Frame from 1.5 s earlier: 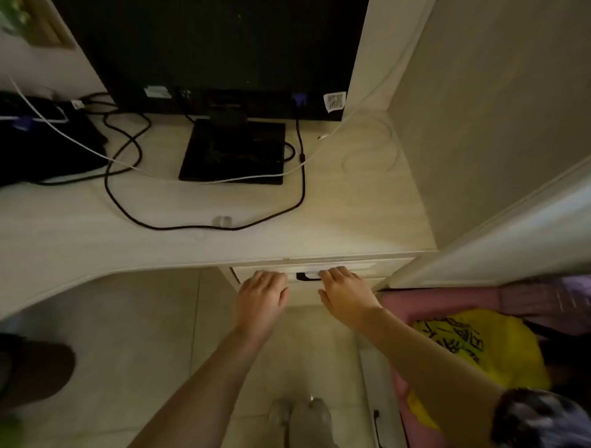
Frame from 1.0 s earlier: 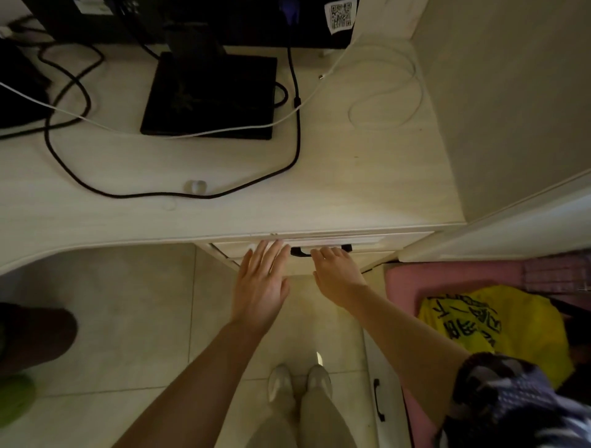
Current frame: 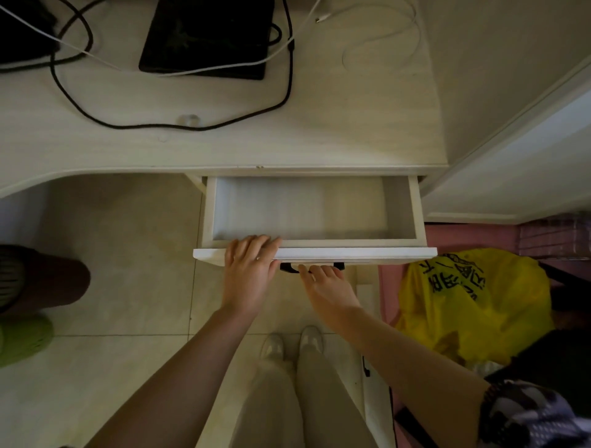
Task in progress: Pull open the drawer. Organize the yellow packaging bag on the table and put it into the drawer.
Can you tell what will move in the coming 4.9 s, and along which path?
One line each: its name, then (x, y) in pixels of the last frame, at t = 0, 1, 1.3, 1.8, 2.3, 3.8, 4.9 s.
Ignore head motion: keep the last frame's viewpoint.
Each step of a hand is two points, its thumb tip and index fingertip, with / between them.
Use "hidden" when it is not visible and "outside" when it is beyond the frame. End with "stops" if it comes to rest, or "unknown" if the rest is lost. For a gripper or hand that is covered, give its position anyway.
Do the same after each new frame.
white wooden drawer: (314, 217) (325, 241) (323, 243) (343, 227) (343, 227) hidden hidden
left hand: (274, 261)/(274, 240) (265, 348)/(275, 329) (234, 367)/(243, 343) (47, 436)/(58, 409) outside outside outside
right hand: (316, 286)/(304, 259) (309, 377)/(306, 341) (295, 384)/(292, 356) (110, 388)/(112, 362) outside outside outside

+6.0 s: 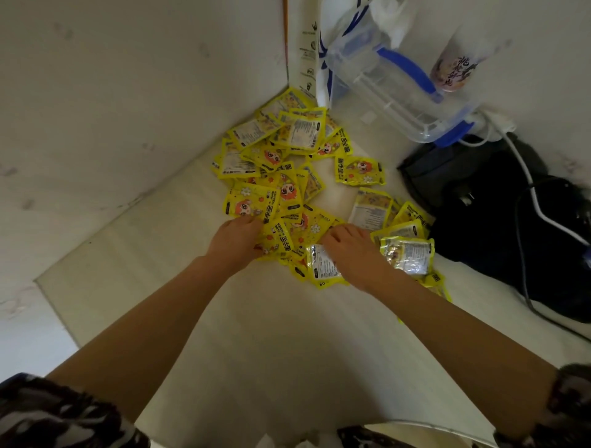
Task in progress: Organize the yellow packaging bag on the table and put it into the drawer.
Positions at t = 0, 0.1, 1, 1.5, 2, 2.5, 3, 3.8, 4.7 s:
bunch of yellow packets: (268, 240) (267, 246) (245, 252) (242, 206) (245, 207) (235, 237) (253, 309) outside hidden
bunch of yellow packets: (325, 263) (325, 266) (327, 266) (325, 236) (312, 225) (320, 228) (350, 265) outside outside
left hand: (265, 251)/(258, 223) (262, 257)/(255, 228) (249, 269)/(240, 233) (242, 216)/(235, 190) (245, 220)/(238, 189) (247, 243)/(236, 229) (257, 288)/(250, 280) (245, 411)/(241, 394) outside
right hand: (349, 267)/(331, 247) (344, 262)/(327, 243) (332, 267)/(332, 255) (320, 232)/(326, 225) (310, 221)/(322, 218) (320, 223)/(328, 216) (350, 261)/(354, 247) (341, 445)/(355, 436) outside

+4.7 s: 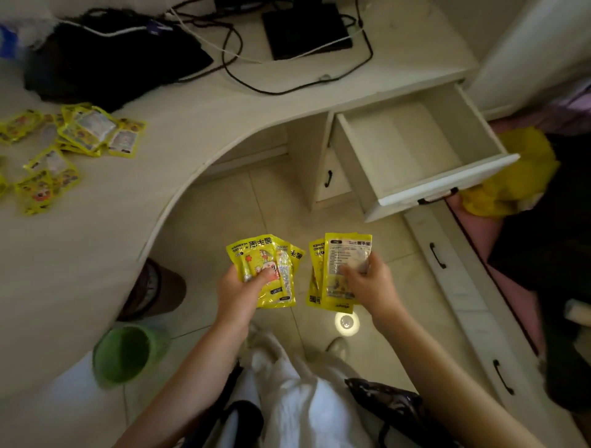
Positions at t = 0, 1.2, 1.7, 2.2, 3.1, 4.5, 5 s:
bunch of yellow packets: (265, 270) (409, 143) (420, 129) (399, 155) (410, 152) (397, 165) hidden
bunch of yellow packets: (343, 271) (464, 153) (463, 128) (422, 152) (416, 166) (416, 166) hidden
left hand: (273, 269)/(265, 262) (402, 151)/(395, 149) (411, 136)/(397, 140) (393, 161)/(381, 165) (392, 175)/(397, 169) (290, 277)/(283, 275) (185, 255)/(182, 255)
right hand: (343, 264)/(349, 255) (470, 146)/(474, 141) (467, 120)/(466, 118) (428, 146)/(424, 143) (445, 155)/(438, 154) (314, 231)/(304, 231) (206, 203)/(198, 204)

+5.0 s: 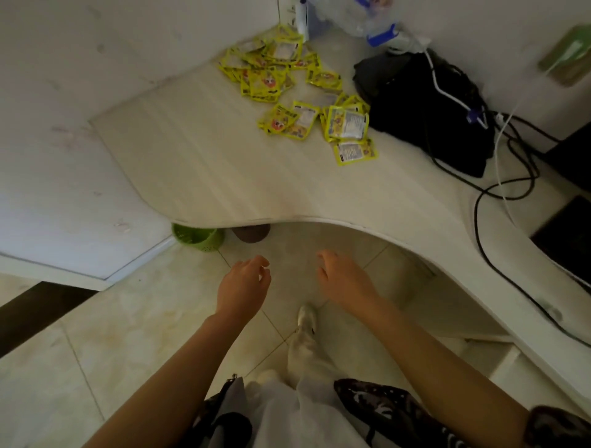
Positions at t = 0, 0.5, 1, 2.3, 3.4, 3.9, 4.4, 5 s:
bunch of yellow packets: (289, 120) (289, 120) (288, 118) (293, 127) (295, 126) (296, 117) (301, 133) (298, 134)
left hand: (266, 266)/(266, 261) (282, 173)/(281, 172) (275, 123)/(275, 122) (295, 119)/(289, 118) (297, 120)/(288, 117) (294, 108)/(290, 103) (301, 122)/(293, 107) (302, 124)/(294, 120)
right hand: (321, 262)/(318, 251) (328, 168)/(327, 161) (349, 145)/(348, 137) (350, 128)/(355, 125) (345, 126)/(346, 117) (351, 121)/(355, 118) (348, 119)/(349, 118) (351, 113)/(350, 111)

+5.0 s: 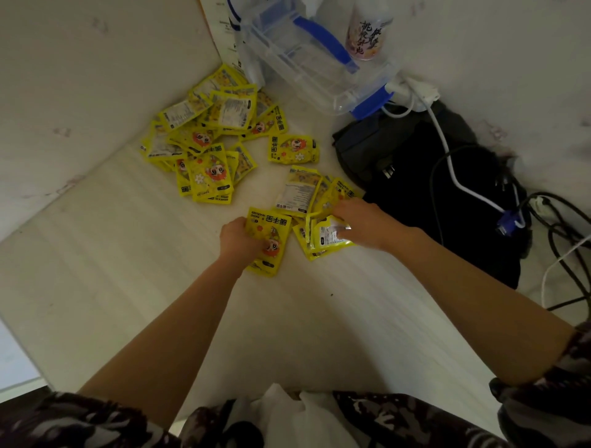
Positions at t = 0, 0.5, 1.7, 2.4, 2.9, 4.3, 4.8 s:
bunch of yellow packets: (267, 240) (249, 258) (238, 363) outside outside outside outside
bunch of yellow packets: (327, 232) (325, 235) (310, 409) outside outside outside outside
left hand: (270, 241)/(258, 232) (257, 258)/(246, 249) (240, 362)/(242, 344) outside outside outside outside
right hand: (337, 228)/(334, 219) (332, 239)/(334, 226) (314, 415)/(323, 414) outside outside outside outside

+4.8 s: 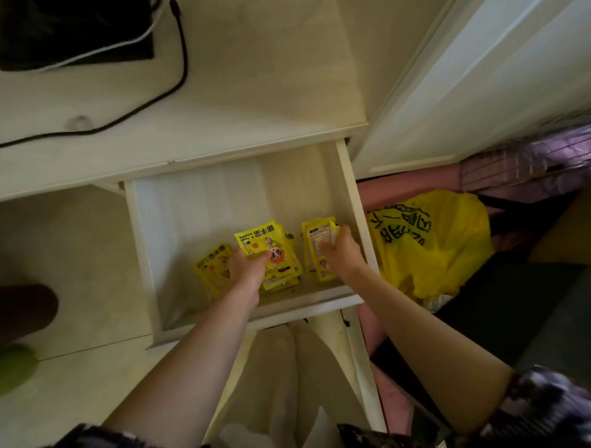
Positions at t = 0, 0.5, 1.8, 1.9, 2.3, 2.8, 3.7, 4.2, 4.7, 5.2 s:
left hand: (270, 249)/(250, 245) (257, 268)/(256, 261) (112, 405)/(114, 386) (87, 429)/(89, 411) outside outside outside outside outside outside
right hand: (324, 239)/(333, 235) (326, 248)/(332, 237) (178, 342)/(177, 323) (150, 367)/(151, 346) outside/(26, 424) outside outside outside outside outside

